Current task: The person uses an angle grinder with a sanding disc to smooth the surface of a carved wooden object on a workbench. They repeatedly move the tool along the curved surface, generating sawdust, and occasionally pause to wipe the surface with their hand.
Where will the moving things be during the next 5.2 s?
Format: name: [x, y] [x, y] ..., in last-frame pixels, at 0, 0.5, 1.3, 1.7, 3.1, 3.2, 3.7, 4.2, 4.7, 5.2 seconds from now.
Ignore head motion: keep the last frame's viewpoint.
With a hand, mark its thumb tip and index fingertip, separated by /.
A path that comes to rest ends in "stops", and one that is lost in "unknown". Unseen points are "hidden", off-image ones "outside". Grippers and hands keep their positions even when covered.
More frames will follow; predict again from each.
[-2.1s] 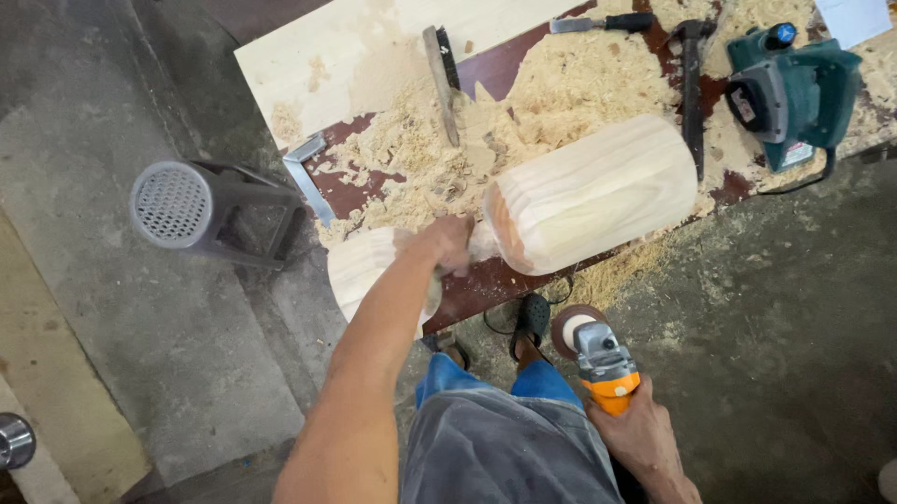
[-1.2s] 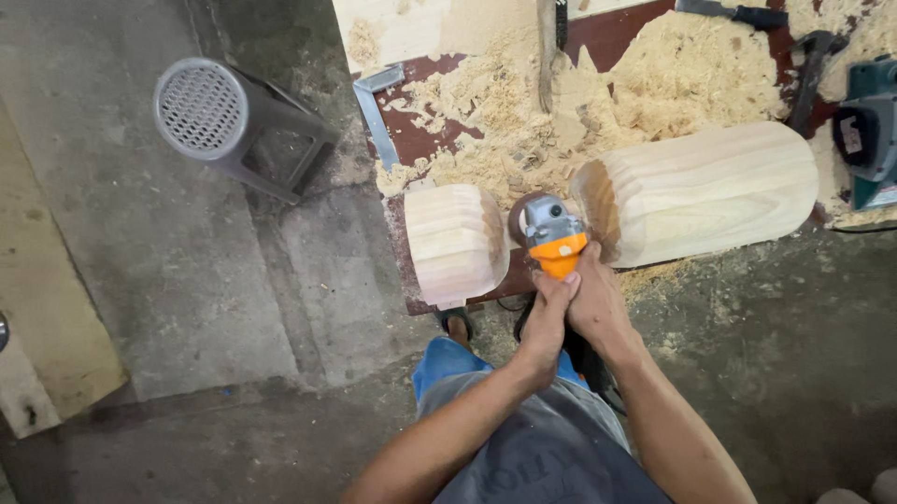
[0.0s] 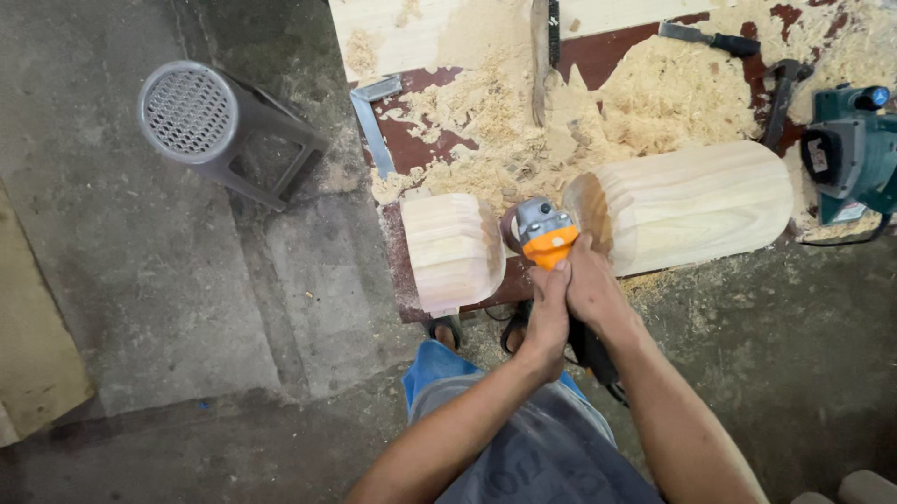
left hand: [559, 266]/[569, 260] [555, 245]/[567, 244] [565, 240]/[576, 245] [562, 250]/[573, 246] [556, 285]/[562, 271] [552, 287]/[556, 269] [556, 291]/[561, 272] [555, 269]/[563, 261] [553, 281]/[554, 267] [545, 287]/[548, 273]
right hand: [544, 256]/[572, 243] [535, 257]/[557, 244] [547, 253]/[555, 240] [550, 253]/[558, 242] [552, 267]/[576, 257] [542, 273]/[571, 258] [552, 271]/[575, 262] [541, 264]/[572, 249] [535, 270]/[572, 254] [527, 275]/[563, 265]

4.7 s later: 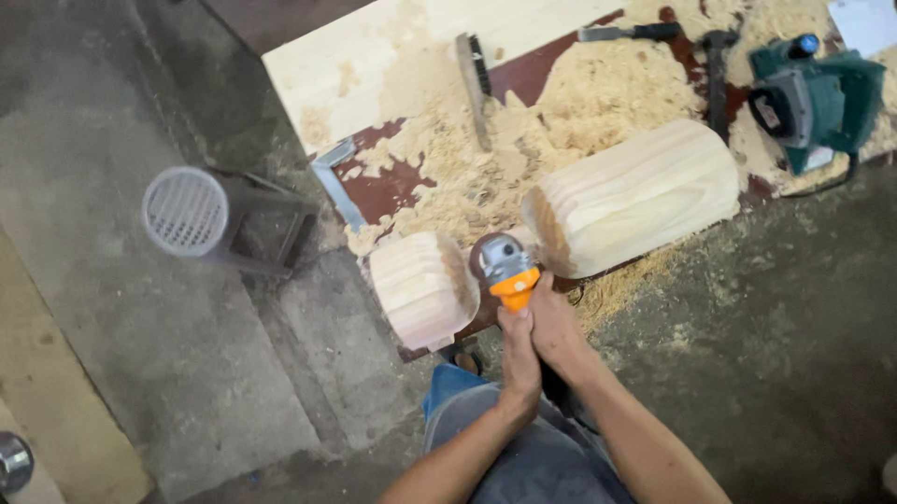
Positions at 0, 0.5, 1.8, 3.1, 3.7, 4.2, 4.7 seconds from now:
orange and grey angle grinder: [514, 283] [512, 283] [502, 289] [507, 303] [509, 296] [518, 289] [512, 275]
left hand: [522, 312]/[526, 296] [517, 318]/[523, 303] [510, 320]/[523, 309] [516, 339]/[510, 311] [518, 333]/[515, 308] [530, 322]/[528, 296] [521, 304]/[532, 299]
right hand: [510, 302]/[544, 279] [498, 309]/[534, 292] [492, 319]/[527, 297] [491, 327]/[531, 303] [503, 322]/[530, 298] [508, 314]/[544, 293] [508, 300]/[543, 279]

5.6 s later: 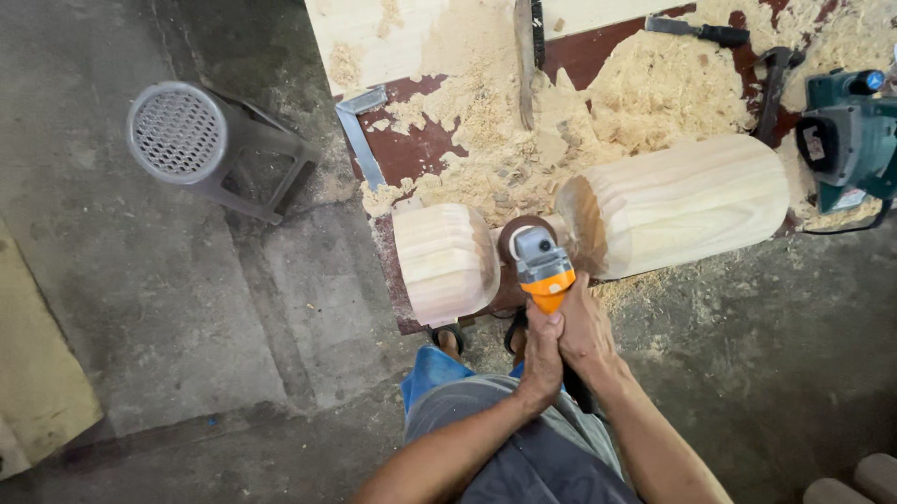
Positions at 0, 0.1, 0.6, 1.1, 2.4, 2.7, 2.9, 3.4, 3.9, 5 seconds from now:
orange and grey angle grinder: [548, 283] [553, 284] [546, 281] [553, 275] [557, 267] [558, 262] [552, 268] [558, 286] [552, 294] [549, 288]
left hand: [554, 317]/[553, 291] [554, 320]/[556, 293] [550, 317]/[547, 289] [555, 315]/[551, 287] [563, 305]/[562, 286] [566, 300]/[567, 290] [566, 300]/[567, 289] [562, 322]/[548, 293] stops
right hand: [533, 301]/[570, 282] [533, 305]/[576, 287] [530, 302]/[569, 287] [530, 295]/[572, 280] [545, 290]/[582, 270] [548, 283]/[581, 269] [543, 291]/[575, 271] [536, 306]/[578, 289] [532, 311]/[571, 293] [529, 309]/[569, 289]

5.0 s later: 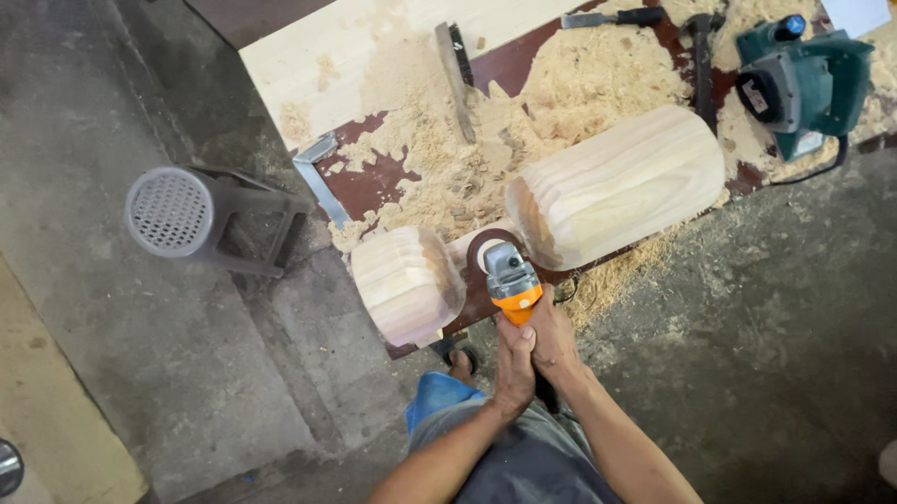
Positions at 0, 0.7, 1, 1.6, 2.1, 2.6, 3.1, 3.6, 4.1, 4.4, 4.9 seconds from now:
orange and grey angle grinder: [517, 297] [518, 295] [517, 295] [519, 291] [521, 266] [521, 285] [516, 263] [515, 276] [520, 296] [576, 359] [636, 392]
left hand: [527, 331]/[518, 304] [523, 327]/[524, 299] [522, 329]/[523, 300] [524, 323]/[527, 295] [527, 297]/[535, 285] [530, 315]/[532, 294] [521, 293]/[529, 279] [522, 305]/[524, 285] [538, 326]/[528, 322] [473, 292]/[460, 287] [485, 262]/[483, 224]
right hand: [500, 320]/[538, 294] [502, 316]/[537, 293] [502, 319]/[538, 293] [509, 309]/[542, 287] [515, 283]/[544, 269] [513, 310]/[547, 288] [519, 280]/[542, 262] [507, 298]/[547, 263] [504, 319]/[540, 290] [562, 379]/[598, 346] [613, 409]/[655, 386]

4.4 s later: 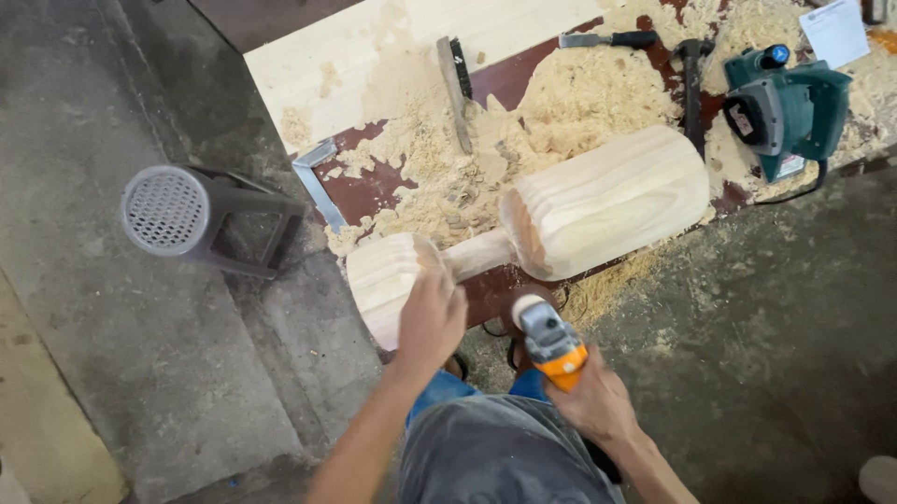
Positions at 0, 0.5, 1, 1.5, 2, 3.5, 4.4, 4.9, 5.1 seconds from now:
orange and grey angle grinder: [562, 361] [620, 395] [597, 373] [512, 280] [503, 278] [505, 273] [508, 282] [500, 282] [504, 271]
left hand: [462, 294]/[450, 289] [475, 266]/[473, 229] [467, 274]/[462, 274] [516, 313]/[526, 302] [507, 299]/[522, 288] [505, 295]/[519, 288] [511, 304]/[515, 302] [503, 300]/[511, 292] [507, 294]/[518, 288]
right hand: [548, 381]/[584, 348] [598, 411]/[639, 388] [576, 391]/[618, 366] [494, 307]/[534, 285] [489, 302]/[531, 278] [497, 293]/[531, 279] [496, 299]/[527, 282] stops

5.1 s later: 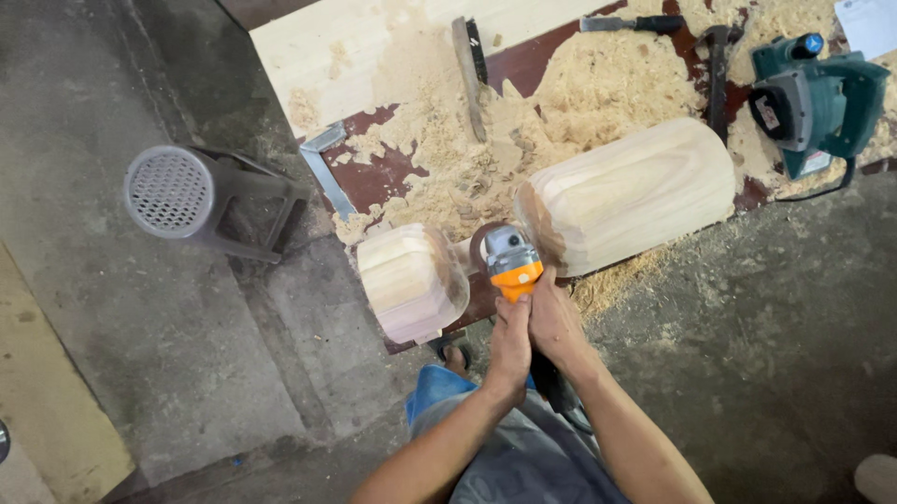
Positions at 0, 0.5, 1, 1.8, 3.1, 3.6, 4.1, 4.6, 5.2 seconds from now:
orange and grey angle grinder: [516, 274] [508, 275] [517, 272] [519, 276] [516, 294] [516, 291] [510, 286] [506, 294] [512, 294]
left hand: [520, 299]/[530, 291] [513, 296]/[523, 286] [518, 295]/[525, 282] [522, 302]/[539, 290] [519, 316]/[525, 297] [522, 313]/[528, 299] [517, 311]/[514, 295] [512, 319]/[517, 300] [516, 319]/[519, 298]

